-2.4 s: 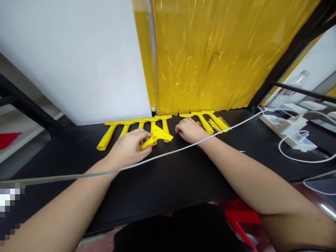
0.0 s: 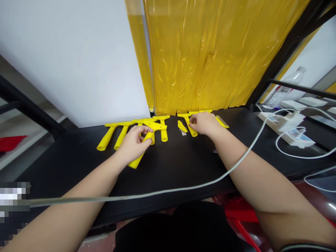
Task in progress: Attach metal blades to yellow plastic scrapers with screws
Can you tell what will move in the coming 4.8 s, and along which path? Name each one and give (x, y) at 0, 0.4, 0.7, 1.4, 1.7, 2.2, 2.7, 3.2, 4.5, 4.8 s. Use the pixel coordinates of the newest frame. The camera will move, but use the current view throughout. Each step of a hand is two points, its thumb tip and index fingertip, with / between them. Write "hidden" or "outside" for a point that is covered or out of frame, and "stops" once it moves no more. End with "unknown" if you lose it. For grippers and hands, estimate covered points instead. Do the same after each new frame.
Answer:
yellow plastic scraper: (144, 142) (169, 130) (177, 131) (179, 128) (179, 128) (180, 130) (180, 131) (180, 130) (179, 127) (179, 127)
left hand: (152, 139)/(152, 133) (171, 123)/(170, 119) (180, 124)/(177, 121) (188, 135)/(180, 129) (188, 134)/(182, 127) (187, 136)/(183, 128) (188, 138)/(188, 127) (190, 140)/(193, 130) (167, 133)/(166, 125) (167, 142)/(166, 129)
right hand: (191, 124)/(191, 123) (191, 128)/(191, 125) (190, 129)/(191, 125) (190, 131)/(191, 125) (196, 122)/(197, 119) (206, 122)/(208, 119) (202, 120)/(202, 117) (201, 125)/(201, 121) (199, 118)/(197, 115) (182, 140)/(178, 131)

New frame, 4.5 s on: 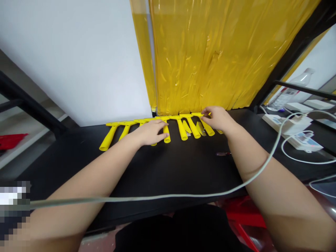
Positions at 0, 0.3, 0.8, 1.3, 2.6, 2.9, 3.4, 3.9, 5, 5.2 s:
yellow plastic scraper: (166, 130) (166, 130) (166, 130) (166, 130) (167, 133) (167, 132) (163, 138) (157, 147) (158, 158) (158, 158)
small red-handled screwdriver: (224, 154) (224, 154) (224, 154) (224, 154) (224, 154) (224, 154) (224, 154) (224, 154) (173, 139) (172, 137)
left hand: (169, 133)/(168, 125) (169, 142)/(168, 129) (170, 144)/(170, 132) (170, 143)/(170, 130) (169, 142)/(170, 134) (169, 142)/(170, 133) (173, 148)/(166, 144) (169, 145)/(161, 147) (168, 163)/(163, 163) (169, 162)/(162, 163)
right hand: (202, 118)/(201, 116) (184, 141)/(180, 131) (185, 138)/(181, 132) (185, 139)/(181, 132) (184, 138)/(181, 130) (184, 139)/(180, 130) (184, 140)/(180, 130) (214, 139)/(214, 134) (171, 134)/(172, 124) (171, 134)/(173, 124)

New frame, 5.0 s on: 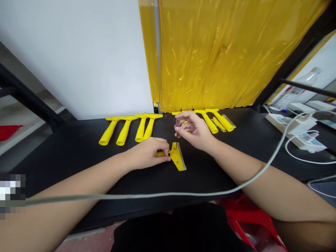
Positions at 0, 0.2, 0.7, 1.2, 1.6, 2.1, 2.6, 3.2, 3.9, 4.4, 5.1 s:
right hand: (175, 129)/(176, 118) (175, 130)/(177, 118) (175, 131)/(178, 121) (175, 132)/(178, 121) (174, 131)/(178, 125) (176, 129)/(182, 125) (179, 127)/(183, 125) (179, 129)/(181, 126) (180, 127)/(181, 124) (181, 123)/(178, 121) (179, 119)/(181, 124)

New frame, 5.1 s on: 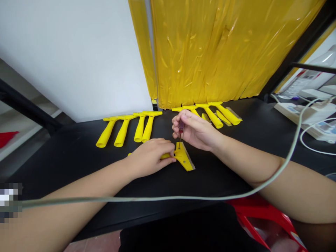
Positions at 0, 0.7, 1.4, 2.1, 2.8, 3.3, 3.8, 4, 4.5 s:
small red-handled screwdriver: (181, 130) (181, 131) (185, 129) (183, 137) (182, 143) (181, 143) (183, 139) stops
left hand: (176, 160)/(169, 160) (176, 159)/(170, 159) (176, 159)/(170, 159) (172, 154)/(178, 151) (171, 154)/(174, 154) (171, 154)/(174, 155) (171, 153)/(173, 153) stops
right hand: (179, 115)/(181, 121) (182, 110)/(182, 118) (186, 102)/(183, 120) (182, 123)/(187, 131) (184, 146)/(184, 140) (182, 136)/(175, 144) (181, 122)/(180, 139) (182, 120)/(181, 130) (182, 124)/(183, 134)

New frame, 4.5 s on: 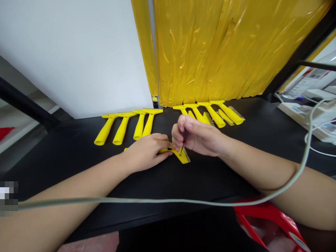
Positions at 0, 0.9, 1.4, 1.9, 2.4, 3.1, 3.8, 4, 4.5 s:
yellow plastic scraper: (161, 150) (161, 150) (161, 149) (161, 149) (162, 148) (152, 153) (151, 157) stops
small red-handled screwdriver: (184, 139) (182, 139) (186, 137) (189, 135) (193, 127) (191, 129) (189, 131) (189, 133) (189, 130)
metal scraper blade: (187, 155) (186, 155) (187, 155) (187, 156) (186, 153) (187, 148) (188, 145) (188, 150) (190, 152)
yellow plastic clamp plate: (182, 155) (181, 155) (182, 154) (182, 155) (181, 151) (176, 134) (176, 143) (176, 144) (178, 140)
left hand: (172, 153)/(174, 151) (170, 152)/(174, 152) (171, 151)/(178, 152) (171, 151)/(178, 152) (168, 151)/(179, 153) (170, 137)/(170, 130) (171, 143)/(173, 139) (170, 144)/(171, 135) (171, 141)/(172, 130)
right hand: (184, 122)/(185, 132) (183, 125)/(184, 133) (185, 119)/(185, 136) (185, 117)/(182, 131) (194, 99)/(185, 121) (179, 137)/(181, 133) (183, 139)/(180, 133) (185, 141)/(182, 137) (176, 143)/(179, 136)

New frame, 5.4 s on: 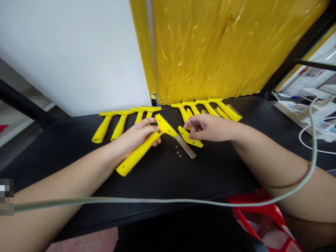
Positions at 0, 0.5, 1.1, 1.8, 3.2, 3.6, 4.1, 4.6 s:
yellow plastic scraper: (144, 148) (144, 153) (144, 160) (145, 161) (170, 175) (164, 160) (155, 157) (154, 151)
small red-handled screwdriver: (194, 126) (197, 137) (190, 140) (193, 138) (192, 138) (189, 138) (186, 140) (182, 135)
metal scraper blade: (185, 146) (185, 146) (178, 149) (179, 149) (178, 135) (175, 126) (173, 122) (173, 122)
yellow plastic clamp plate: (190, 139) (196, 149) (188, 151) (187, 148) (186, 139) (184, 131) (181, 127) (178, 121)
small screws and nuts: (178, 153) (178, 153) (175, 153) (174, 153) hidden (173, 132) (171, 129) hidden
left hand: (161, 129)/(161, 122) (164, 135)/(161, 122) (156, 138)/(158, 130) (160, 154)/(162, 146) (176, 161)/(174, 164) (171, 147)/(169, 150) (164, 144)/(166, 142) (159, 138)/(160, 135)
right hand: (191, 139)/(186, 132) (199, 149)/(193, 145) (188, 150)/(186, 145) (194, 157)/(187, 145) (193, 152)/(187, 142) (193, 147)/(186, 142) (188, 143)/(182, 142) (180, 139)/(180, 135)

